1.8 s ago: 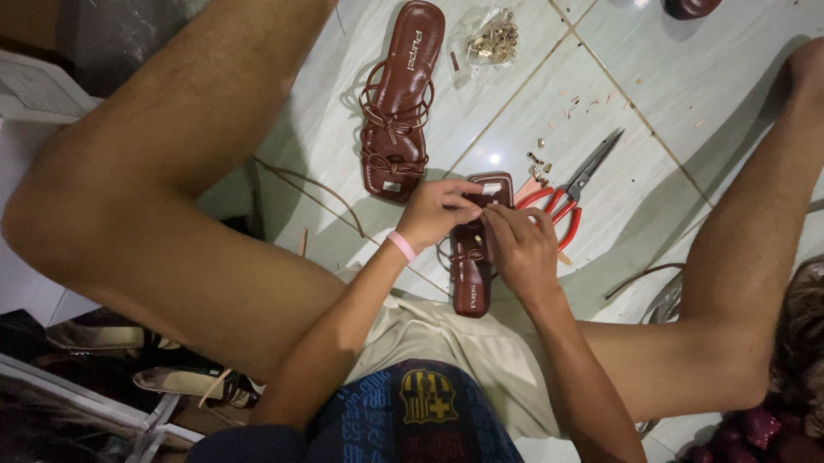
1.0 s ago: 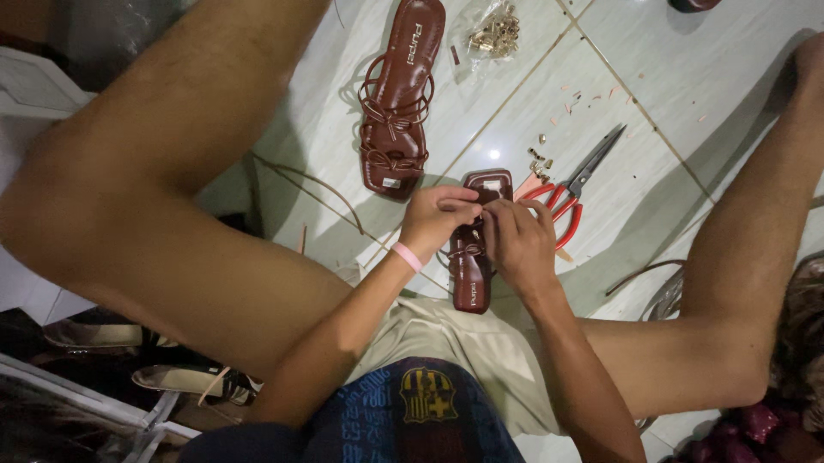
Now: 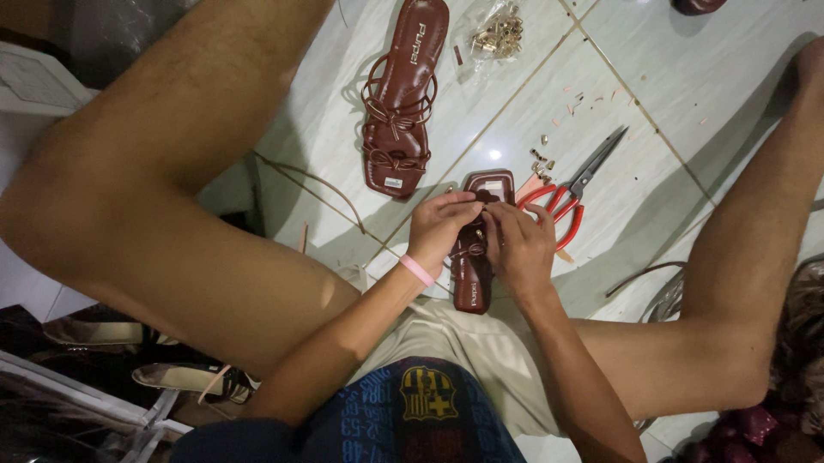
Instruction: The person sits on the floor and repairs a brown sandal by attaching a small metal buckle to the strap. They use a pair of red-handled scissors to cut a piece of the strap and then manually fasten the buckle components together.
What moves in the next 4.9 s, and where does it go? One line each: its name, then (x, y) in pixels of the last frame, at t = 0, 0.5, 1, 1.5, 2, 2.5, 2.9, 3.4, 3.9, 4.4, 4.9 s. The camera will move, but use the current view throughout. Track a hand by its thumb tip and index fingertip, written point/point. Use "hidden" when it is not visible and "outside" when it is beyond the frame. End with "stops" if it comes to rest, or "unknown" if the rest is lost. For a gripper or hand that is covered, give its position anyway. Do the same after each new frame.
small gold metal buckle piece: hidden hidden (451, 189) (451, 189) (451, 189) (451, 189) (452, 192) (464, 196) (476, 203) (483, 211) (485, 212)
left hand: (477, 207)/(477, 197) (478, 215)/(478, 198) (479, 212)/(475, 208) (479, 212)/(480, 211) (481, 214)/(483, 212) (478, 223)/(481, 217) (452, 196)/(452, 186) (462, 194)/(465, 175) (472, 207)/(477, 199) (479, 211)/(483, 204) (478, 214)/(482, 205)

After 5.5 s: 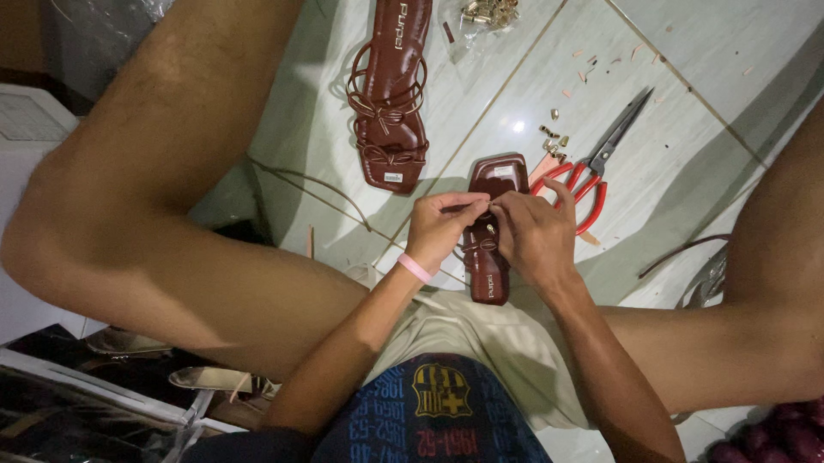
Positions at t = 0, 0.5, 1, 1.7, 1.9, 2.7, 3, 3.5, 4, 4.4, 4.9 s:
small gold metal buckle piece: (491, 202) (492, 203) (492, 200) (495, 205) (494, 204) (498, 212) (498, 211) (493, 212) (490, 215) stops
right hand: (499, 209)/(501, 203) (507, 211)/(502, 205) (504, 207)/(499, 205) (499, 220)/(506, 205) (497, 218)/(502, 204) (502, 223)/(496, 215) (500, 220)/(496, 217) (498, 222)/(501, 212) (499, 222)/(501, 217) (499, 221)/(503, 215) (498, 230)/(503, 220)

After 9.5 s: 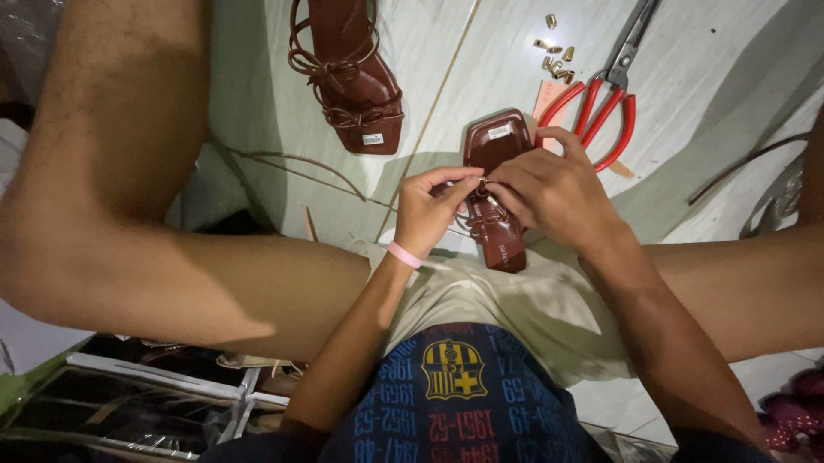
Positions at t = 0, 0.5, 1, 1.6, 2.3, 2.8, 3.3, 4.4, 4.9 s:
left hand: (475, 183)/(479, 173) (471, 179)/(475, 170) (480, 178)/(480, 168) (482, 176)/(481, 169) (488, 173)/(485, 167) (486, 166)/(485, 161) (479, 172)/(484, 166) (470, 180)/(474, 175) (472, 186)/(478, 180)

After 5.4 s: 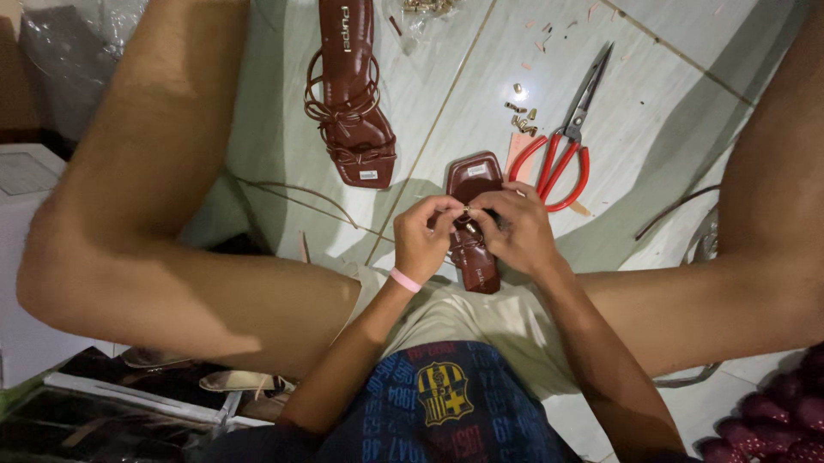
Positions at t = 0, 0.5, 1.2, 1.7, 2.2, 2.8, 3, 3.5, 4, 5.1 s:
left hand: (455, 210)/(458, 205) (455, 211)/(457, 207) (452, 217)/(458, 211) (457, 217)/(458, 214) (462, 218)/(463, 213) (464, 213)/(462, 198) (467, 211)/(465, 200) (463, 209)/(463, 200) (459, 208)/(460, 201) (467, 216)/(468, 191)
right hand: (474, 211)/(476, 206) (472, 215)/(475, 209) (482, 217)/(475, 209) (479, 220)/(477, 215) (478, 221)/(475, 211) (473, 219)/(476, 203) (473, 219)/(474, 204) (475, 218)/(480, 204) (480, 221)/(480, 204) (496, 224)/(497, 190)

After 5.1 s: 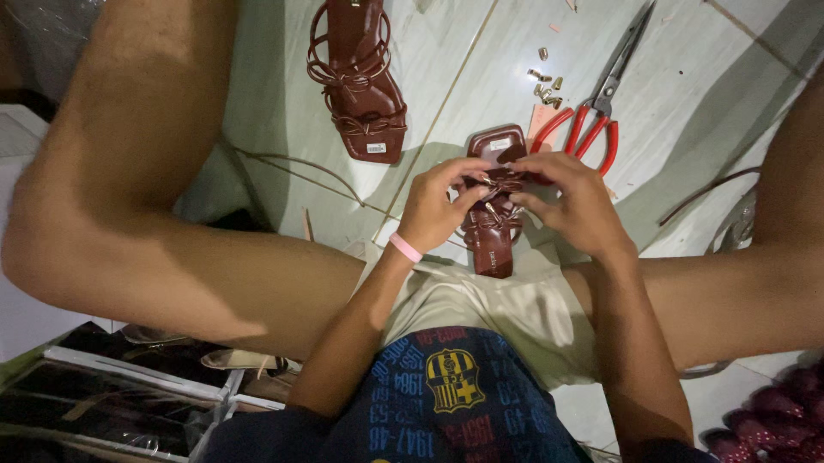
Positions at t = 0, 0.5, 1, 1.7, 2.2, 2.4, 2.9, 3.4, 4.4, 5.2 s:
small gold metal buckle piece: (488, 184) (485, 174) (483, 175) (482, 180) (482, 177) (479, 177) (486, 181) (485, 179) (484, 175) (478, 169)
left hand: (484, 192)/(486, 164) (484, 181)/(479, 156) (479, 188)/(477, 157) (472, 177)/(475, 170) (472, 174)/(475, 169) (475, 178)/(475, 165) (473, 178)/(478, 170) (473, 175)/(475, 170) (482, 181)/(473, 157) (462, 170)/(464, 146)
right hand: (515, 200)/(518, 164) (506, 196)/(512, 170) (506, 198)/(512, 169) (487, 187)/(492, 178) (489, 186)/(490, 177) (489, 189)/(493, 174) (490, 193)/(495, 178) (492, 191)/(496, 180) (495, 184)/(497, 171) (567, 139)/(563, 130)

